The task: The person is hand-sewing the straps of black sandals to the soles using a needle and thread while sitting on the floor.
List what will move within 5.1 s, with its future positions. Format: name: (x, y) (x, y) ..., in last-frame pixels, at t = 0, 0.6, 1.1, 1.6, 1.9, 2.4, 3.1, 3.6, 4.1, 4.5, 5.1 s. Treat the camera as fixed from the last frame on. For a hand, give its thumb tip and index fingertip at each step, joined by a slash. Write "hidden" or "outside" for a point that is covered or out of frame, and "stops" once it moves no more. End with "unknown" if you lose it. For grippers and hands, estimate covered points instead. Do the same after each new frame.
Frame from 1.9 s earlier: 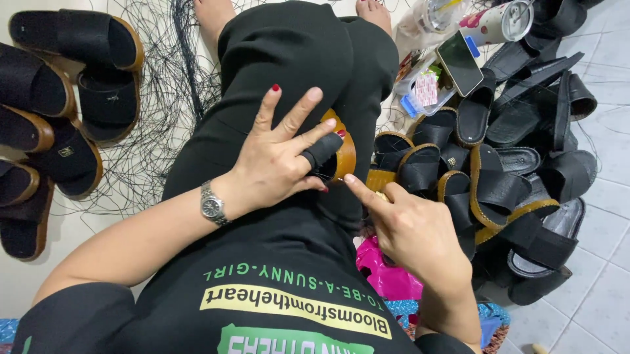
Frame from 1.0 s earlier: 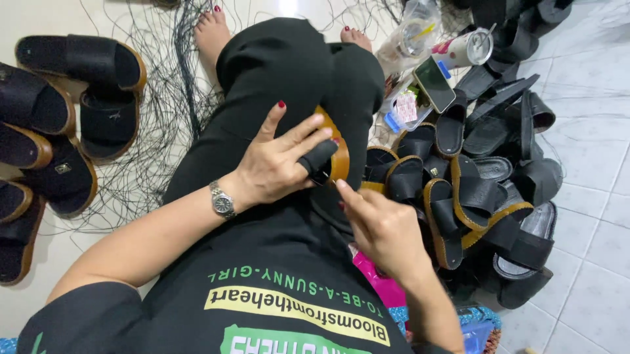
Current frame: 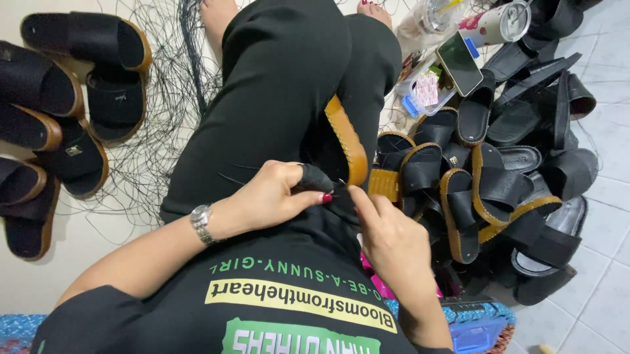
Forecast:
wooden-handled sewing awl: (346, 187) (381, 228) (362, 229) (569, 247) (369, 210) (364, 187) (366, 194) (367, 188) (345, 170) (351, 184) (344, 186)
black sewing thread: (241, 169) (338, 197) (317, 188) (275, 150) (321, 188) (331, 164) (282, 167) (296, 171) (313, 176) (327, 180) (332, 181)
left hand: (323, 198)/(329, 188) (327, 188)/(332, 159) (303, 210)/(304, 203) (62, 28)/(55, 48) (299, 182)/(276, 186) (321, 138)/(302, 149) (193, 113)/(172, 79) (338, 173)/(322, 149) (342, 176)/(325, 148) (315, 200)/(302, 196) (314, 190)/(325, 184)
right hand: (364, 212)/(355, 185) (350, 228)/(354, 223) (344, 224)/(333, 210) (558, 229)/(581, 228) (356, 197)/(363, 182) (338, 181)/(340, 186) (361, 206)/(347, 173) (369, 203)/(350, 170) (358, 196)/(348, 172) (361, 200)/(354, 179) (367, 213)/(353, 182)

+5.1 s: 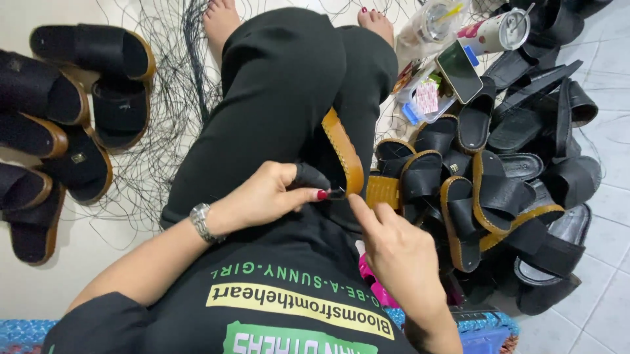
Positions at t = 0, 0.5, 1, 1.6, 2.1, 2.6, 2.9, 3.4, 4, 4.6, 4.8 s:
black sandal with tan sole: (340, 150) (335, 148) (334, 148) (334, 148) (343, 95) (355, 87) (355, 87) (355, 87) (358, 85) (355, 97) (355, 97)
wooden-handled sewing awl: (346, 196) (390, 239) (383, 227) (614, 252) (360, 180) (373, 199) (369, 193) (359, 176) (359, 172) (356, 177) (360, 186)
black sewing thread: (334, 191) (348, 213) (339, 209) (283, 161) (263, 159) (344, 173) (339, 166) (286, 156) (298, 162) (313, 168) (319, 171)
left hand: (316, 199)/(327, 193) (321, 197)/(326, 163) (317, 189)/(314, 189) (100, 70)/(87, 82) (331, 183)/(315, 185) (335, 157)/(308, 169) (329, 137)/(309, 149) (132, 70)/(107, 65) (341, 165)/(341, 140) (332, 185)/(317, 165) (320, 187)/(291, 185)
right hand: (369, 224)/(356, 193) (355, 236)/(358, 231) (366, 225)/(357, 220) (593, 236)/(614, 242) (341, 153)/(347, 127) (345, 183)/(343, 188) (345, 181)/(342, 186) (377, 210)/(366, 178) (374, 206)/(364, 171) (363, 199)/(364, 176) (361, 201)/(364, 188)

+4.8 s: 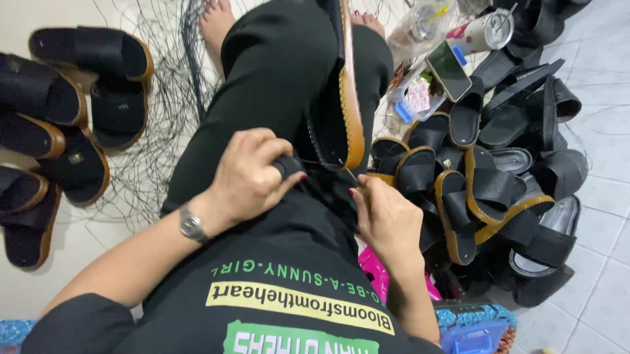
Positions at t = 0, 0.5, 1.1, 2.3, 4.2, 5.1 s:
wooden-handled sewing awl: (352, 176) (352, 175) (357, 187) (339, 166) (500, 225) (362, 188)
black sewing thread: (312, 162) (252, 154) (327, 169) (330, 164) (275, 123) (331, 167)
left hand: (313, 178)/(285, 178) (328, 186)/(339, 173) (317, 172)/(322, 163) (321, 168)/(321, 157) (174, 66)/(164, 67) (320, 135)/(303, 147)
right hand: (354, 191)/(357, 177) (357, 188)/(360, 176) (376, 218)/(366, 183) (346, 182)/(347, 162) (503, 197)/(504, 196) (335, 177)/(336, 179)

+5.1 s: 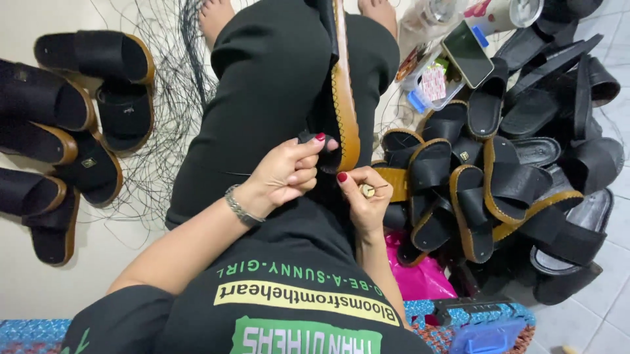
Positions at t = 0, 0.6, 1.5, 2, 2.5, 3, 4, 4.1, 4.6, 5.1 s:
black sandal with tan sole: (338, 84) (338, 84) (336, 83) (336, 91) (336, 91) (336, 91) (332, 94) (333, 95) (343, 97) (329, 95)
wooden-handled sewing awl: (367, 190) (345, 171) (362, 177) (347, 182) (342, 182) (342, 184) (386, 221) (382, 219) (392, 211) (617, 256)
black sewing thread: (333, 169) (279, 159) (274, 159) (269, 159) (282, 164) (265, 167) (340, 199) (341, 200) (343, 201) (271, 154)
left hand: (320, 138)/(302, 150) (164, 90)/(114, 72) (331, 164)/(327, 131) (306, 196)/(318, 193) (165, 112)/(147, 112) (302, 208)/(305, 204) (326, 185)/(330, 154) (327, 185)/(330, 151) (321, 197)/(320, 188) (112, 79)/(94, 80)
right hand: (338, 178)/(340, 181) (369, 198)/(353, 167) (358, 190)/(347, 159) (355, 196)/(352, 180) (352, 196)/(347, 183) (350, 197)/(348, 182) (352, 221)/(356, 214) (349, 217)/(354, 210) (371, 214)/(366, 212) (599, 227)/(605, 233)

